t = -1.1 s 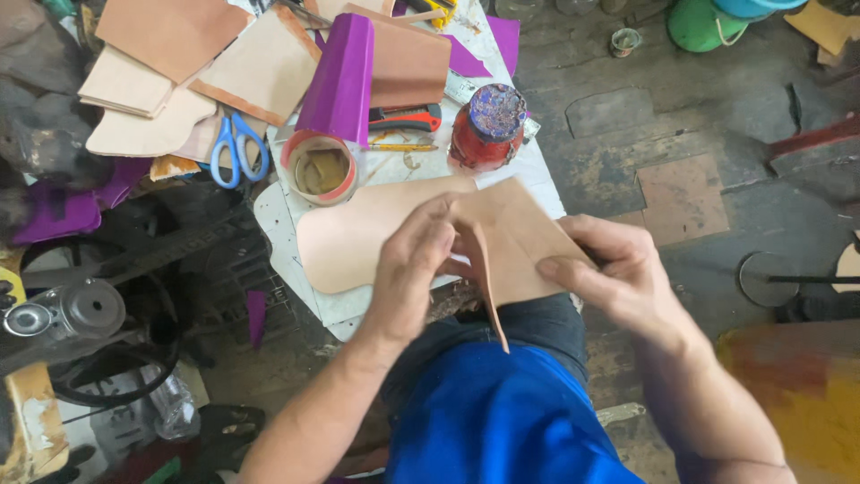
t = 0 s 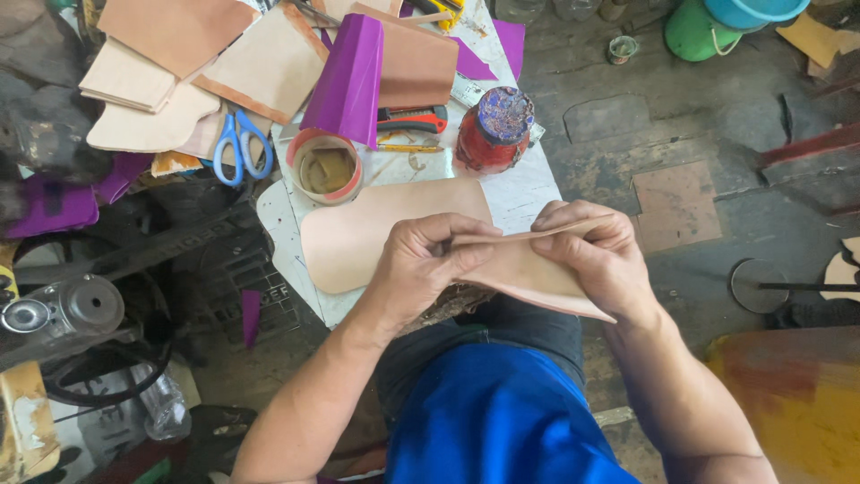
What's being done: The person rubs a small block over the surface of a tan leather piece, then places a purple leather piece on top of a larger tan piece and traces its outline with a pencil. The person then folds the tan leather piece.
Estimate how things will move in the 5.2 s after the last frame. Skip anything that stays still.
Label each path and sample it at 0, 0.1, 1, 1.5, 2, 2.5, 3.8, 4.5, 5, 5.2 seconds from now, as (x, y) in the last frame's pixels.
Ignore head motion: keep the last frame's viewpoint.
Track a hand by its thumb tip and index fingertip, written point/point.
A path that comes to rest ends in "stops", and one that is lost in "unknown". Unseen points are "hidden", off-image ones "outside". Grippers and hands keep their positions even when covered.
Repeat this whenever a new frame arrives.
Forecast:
folded tan leather piece: (532, 266) (531, 264) (541, 271) (532, 268) (529, 276) (527, 288) (538, 282) (528, 254) (530, 270) (531, 271)
left hand: (489, 250)/(493, 234) (483, 254)/(494, 232) (489, 239)/(499, 264) (480, 243)/(487, 264) (486, 254)/(433, 274) (494, 272)/(439, 290) (522, 262)/(487, 282) (485, 227)/(456, 257) (531, 232)/(487, 261) (528, 238)/(489, 264)
right hand: (533, 242)/(539, 230) (536, 238)/(542, 229) (531, 244)/(529, 233) (551, 225)/(543, 224) (620, 190)/(554, 214) (549, 266)/(541, 262) (551, 244)/(546, 256) (546, 207)/(552, 212) (537, 215)/(532, 231) (540, 211)/(541, 230)

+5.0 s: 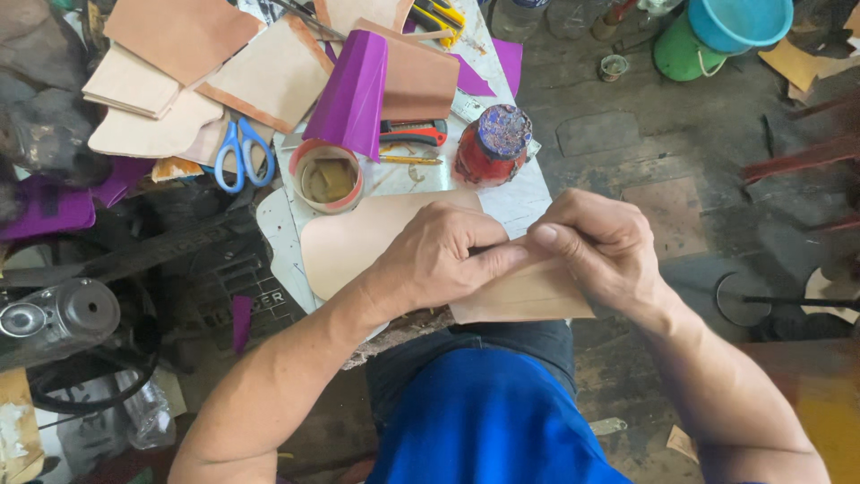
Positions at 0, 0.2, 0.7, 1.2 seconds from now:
folded tan leather piece: (528, 281) (528, 282) (521, 280) (516, 334)
left hand: (529, 245)/(486, 272) (526, 250)/(488, 275) (503, 255)/(461, 281) (498, 305)/(487, 317)
right hand: (535, 228)/(530, 244) (538, 224)/(538, 243) (528, 243)/(531, 249) (519, 305)/(521, 312)

